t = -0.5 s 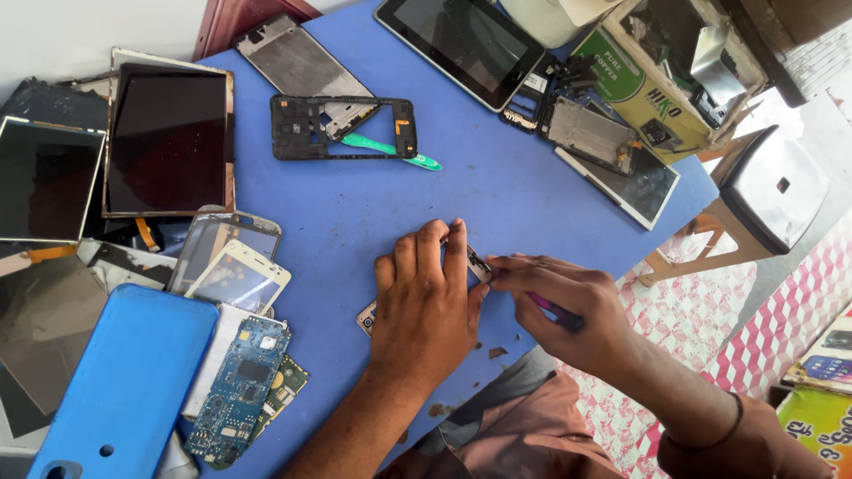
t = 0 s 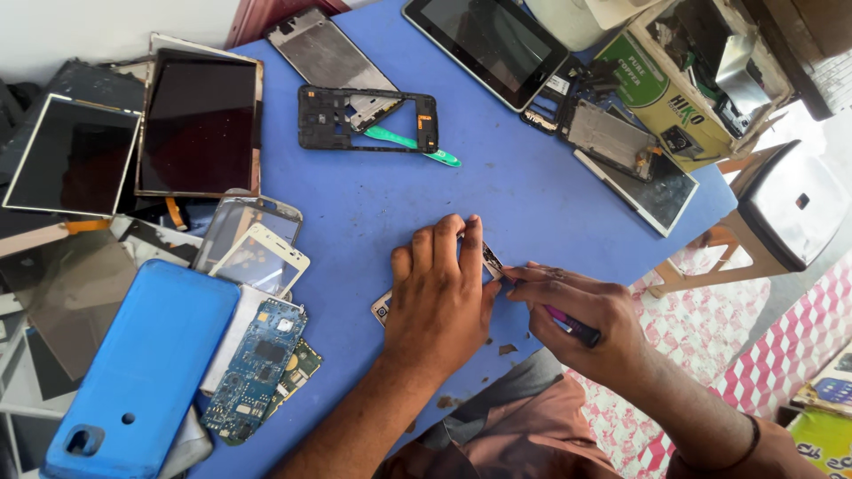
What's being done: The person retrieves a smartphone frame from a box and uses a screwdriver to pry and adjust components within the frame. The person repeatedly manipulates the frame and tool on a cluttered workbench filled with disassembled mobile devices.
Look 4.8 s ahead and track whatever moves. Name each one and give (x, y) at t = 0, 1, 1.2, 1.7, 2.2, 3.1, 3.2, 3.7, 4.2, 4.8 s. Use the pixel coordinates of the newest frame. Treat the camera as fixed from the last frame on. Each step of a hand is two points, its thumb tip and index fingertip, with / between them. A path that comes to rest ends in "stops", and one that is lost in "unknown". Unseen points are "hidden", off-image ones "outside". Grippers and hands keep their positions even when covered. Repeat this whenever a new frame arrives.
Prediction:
pink and black screwdriver: (559, 317) (547, 320) (555, 303) (654, 267) (604, 246) (562, 297) (559, 300) (558, 303) (559, 300) (552, 299)
right hand: (536, 311)/(516, 291) (528, 305)/(511, 286) (535, 296)/(514, 275) (656, 283)/(625, 256) (552, 258)/(588, 194) (518, 292)/(522, 273) (516, 294)/(523, 275) (517, 285)/(523, 272) (516, 286)/(524, 270) (507, 287)/(515, 264)

